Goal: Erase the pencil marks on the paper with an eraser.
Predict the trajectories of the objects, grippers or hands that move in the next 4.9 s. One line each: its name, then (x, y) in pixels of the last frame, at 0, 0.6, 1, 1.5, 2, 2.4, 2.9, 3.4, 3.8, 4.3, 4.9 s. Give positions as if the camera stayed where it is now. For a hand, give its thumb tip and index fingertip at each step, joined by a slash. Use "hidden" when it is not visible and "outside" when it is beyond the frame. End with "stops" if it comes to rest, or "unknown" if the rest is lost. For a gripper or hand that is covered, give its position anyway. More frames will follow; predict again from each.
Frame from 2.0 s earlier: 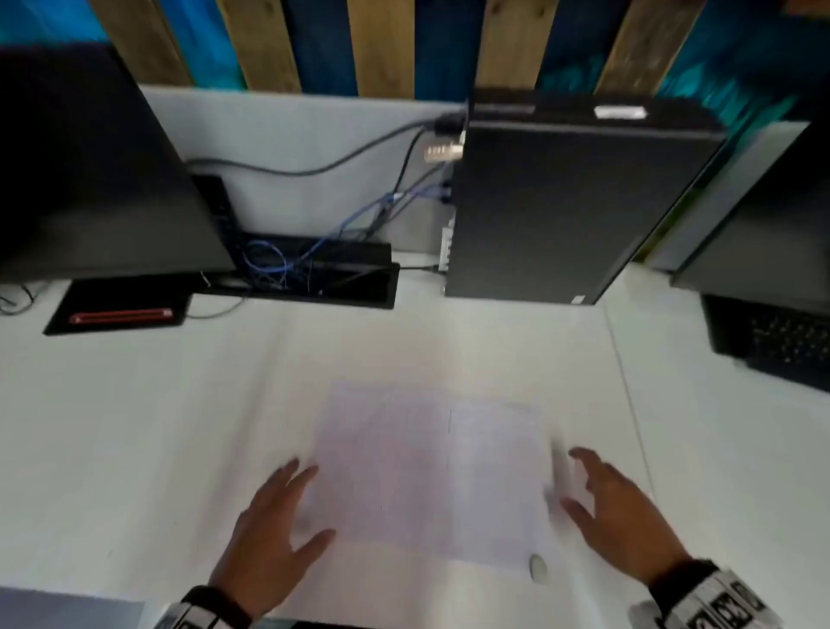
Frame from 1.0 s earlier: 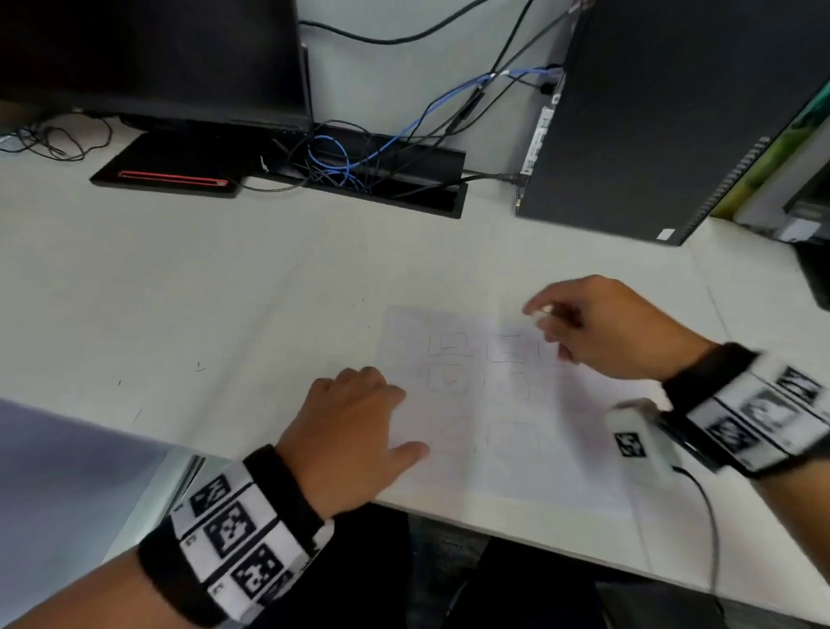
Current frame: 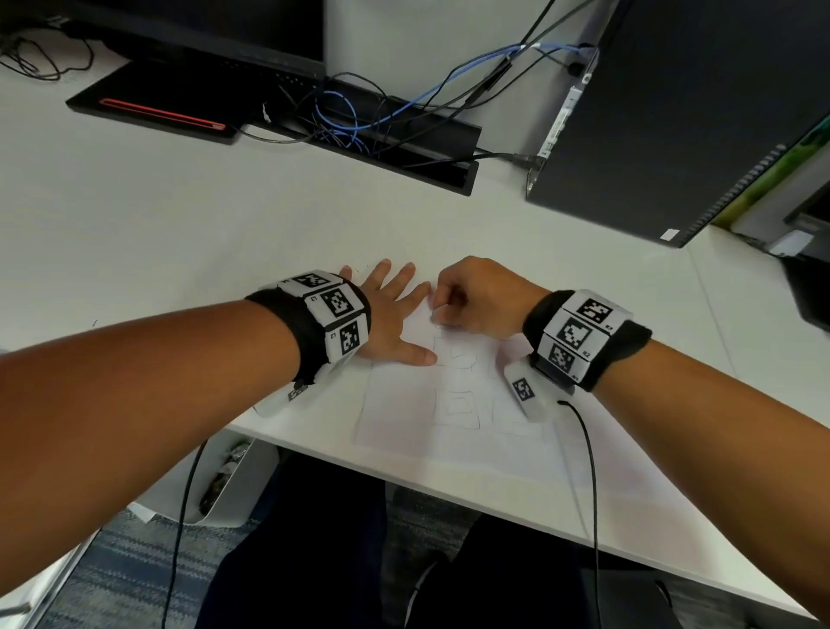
left hand: (437, 358)/(423, 283) (439, 359)/(433, 286) (437, 360)/(431, 286) (437, 360)/(432, 286) (435, 361)/(433, 287) (434, 361)/(434, 287) (447, 359)/(446, 284) stops
right hand: (441, 312)/(445, 314) (444, 302)/(447, 304) (440, 315)/(444, 316) (445, 311)/(451, 314) (445, 316)/(454, 318) (452, 311)/(461, 313) (456, 304)/(464, 306) (453, 307)/(461, 309) (463, 299)/(471, 300) (453, 312)/(461, 313) (455, 315)/(463, 317)

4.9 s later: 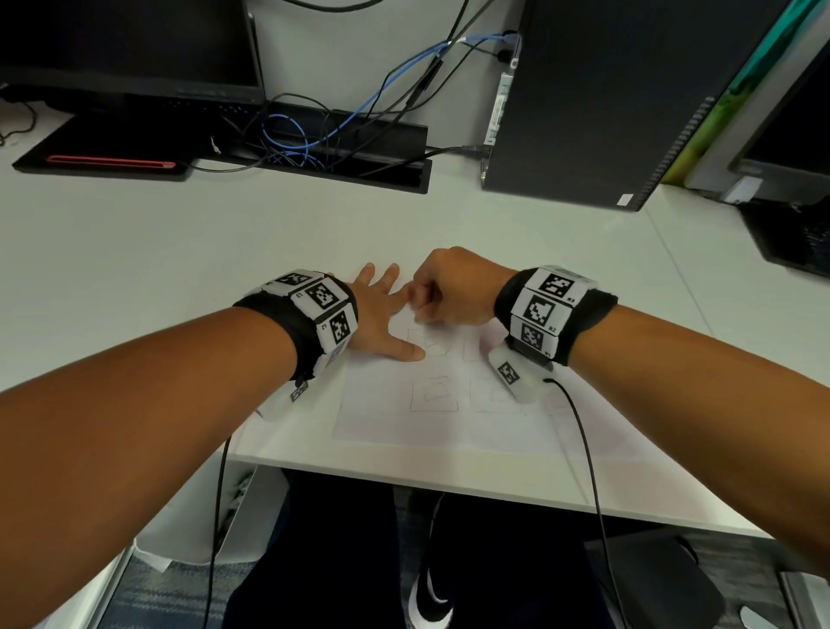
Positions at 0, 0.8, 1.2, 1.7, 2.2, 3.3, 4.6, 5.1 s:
left hand: (423, 355)/(411, 283) (422, 356)/(412, 282) (428, 356)/(417, 281) (441, 357)/(428, 286) stops
right hand: (424, 309)/(432, 311) (442, 295)/(450, 296) (443, 298)/(453, 298) (436, 307)/(444, 308) (444, 308)/(450, 310) (449, 315)/(460, 315) (448, 318)/(458, 318) (443, 302)/(452, 303)

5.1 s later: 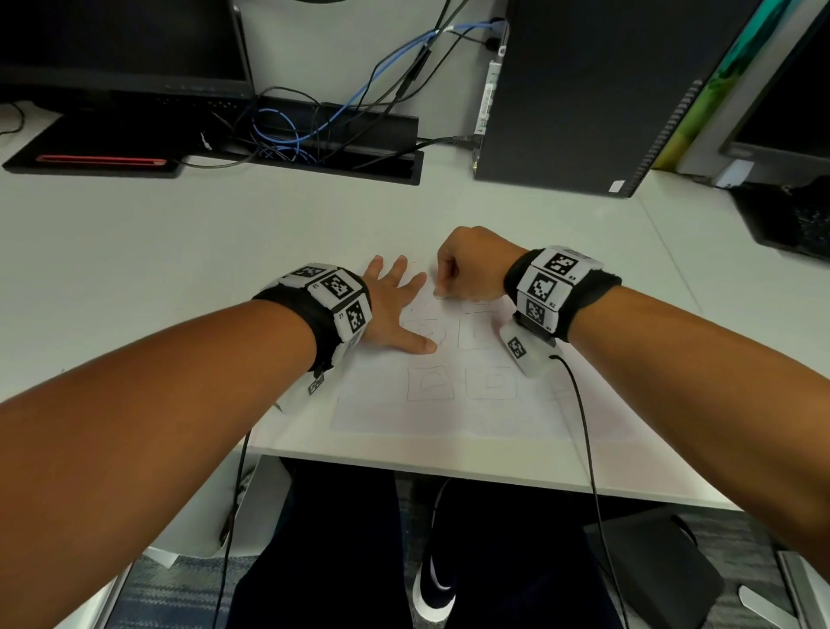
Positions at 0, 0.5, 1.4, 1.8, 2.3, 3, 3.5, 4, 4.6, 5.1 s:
left hand: (434, 349)/(419, 275) (418, 370)/(406, 280) (416, 375)/(409, 286) (416, 374)/(407, 281) (416, 374)/(409, 280) (415, 376)/(406, 277) (414, 376)/(405, 277) (414, 375)/(405, 275) (419, 378)/(412, 275) (429, 384)/(423, 288)
right hand: (436, 291)/(445, 292) (432, 301)/(442, 303) (405, 322)/(412, 324) (408, 306)/(416, 308) (408, 330)/(419, 330) (418, 324)/(427, 324) (426, 313)/(436, 314) (421, 323)/(431, 323) (429, 315)/(437, 317) (426, 316)/(434, 318)

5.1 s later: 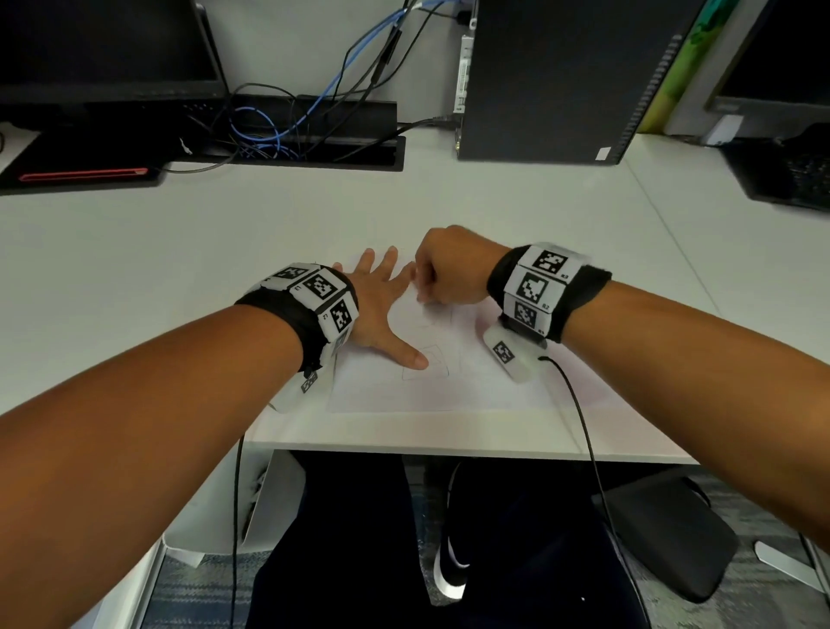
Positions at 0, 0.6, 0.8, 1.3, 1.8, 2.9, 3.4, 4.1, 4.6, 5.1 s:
left hand: (425, 367)/(413, 273) (424, 366)/(411, 267) (423, 366)/(409, 263) (424, 366)/(408, 263) (422, 368)/(410, 264) (422, 366)/(409, 262) (403, 394)/(407, 281) (401, 392)/(414, 290) (401, 394)/(414, 291) (401, 393)/(409, 278)
right hand: (417, 301)/(425, 302) (428, 303)/(436, 305) (428, 317)/(438, 316) (436, 304)/(445, 304) (435, 316)/(445, 316) (427, 304)/(436, 303) (427, 306)/(434, 306) (411, 342)/(422, 343) (407, 363)/(418, 362) (426, 330)/(437, 330)

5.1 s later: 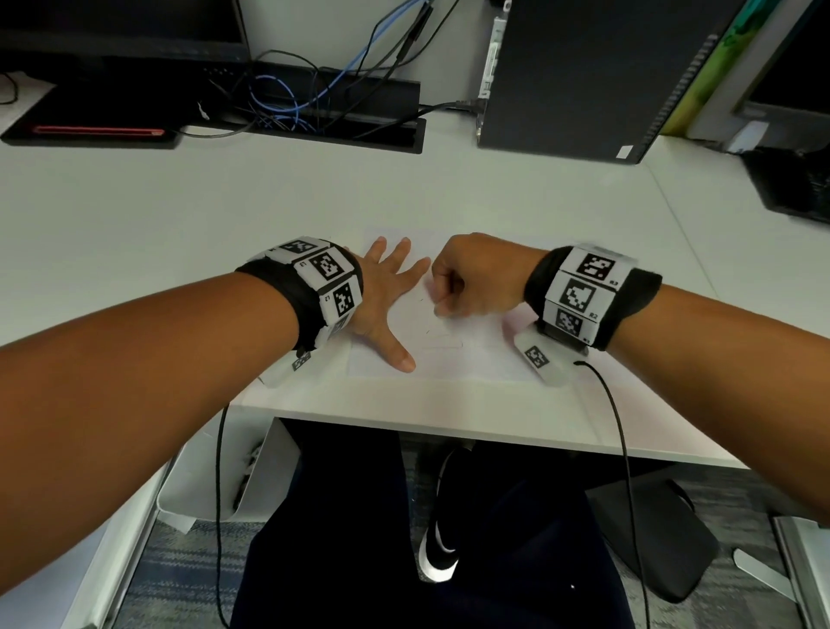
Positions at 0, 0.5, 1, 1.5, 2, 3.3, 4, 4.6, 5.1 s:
white paper sheet with pencil-drawn squares: (476, 306) (476, 306) (476, 306) (476, 306) (476, 306) (476, 306) (476, 306) (467, 313) (458, 333)
left hand: (408, 372)/(423, 260) (407, 372)/(423, 261) (406, 372)/(422, 258) (426, 377)/(444, 279) (426, 376)/(440, 265) (424, 377)/(440, 267) (425, 377)/(440, 264) (414, 385)/(434, 267) (456, 335)/(435, 244)
right hand: (438, 312)/(450, 312) (423, 347)/(436, 346) (445, 314)/(460, 313) (434, 341)/(448, 342) (453, 323)/(467, 322) (447, 328)/(462, 328) (449, 346)/(463, 344) (500, 287)/(507, 288) (490, 300)/(496, 300)

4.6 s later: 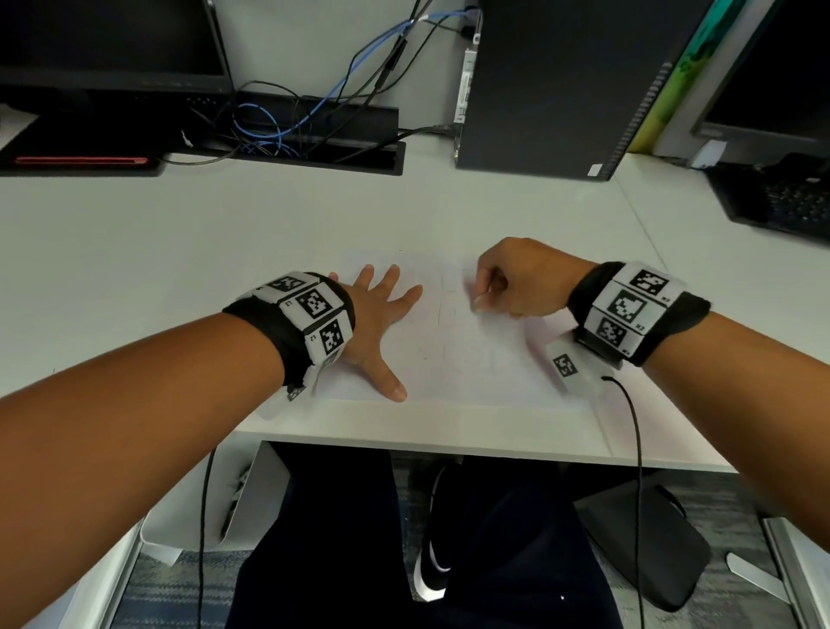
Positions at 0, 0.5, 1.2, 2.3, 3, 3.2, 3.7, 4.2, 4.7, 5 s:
white paper sheet with pencil-drawn squares: (447, 329) (440, 349) stops
left hand: (398, 402)/(415, 285) (438, 351)/(415, 263) (437, 356)/(408, 269) (436, 355)/(411, 271) (437, 355)/(406, 269) (437, 354)/(406, 269) (438, 355)/(406, 269) (436, 354)/(405, 268) (451, 354)/(430, 271) (450, 355)/(430, 270)
right hand: (479, 303)/(486, 304) (470, 316)/(476, 315) (419, 299)/(432, 299) (419, 310)/(429, 309) (428, 307)/(437, 307) (431, 302)/(440, 301) (434, 299)/(444, 298) (443, 282)/(452, 282) (440, 300)/(448, 301) (444, 306)/(451, 305)

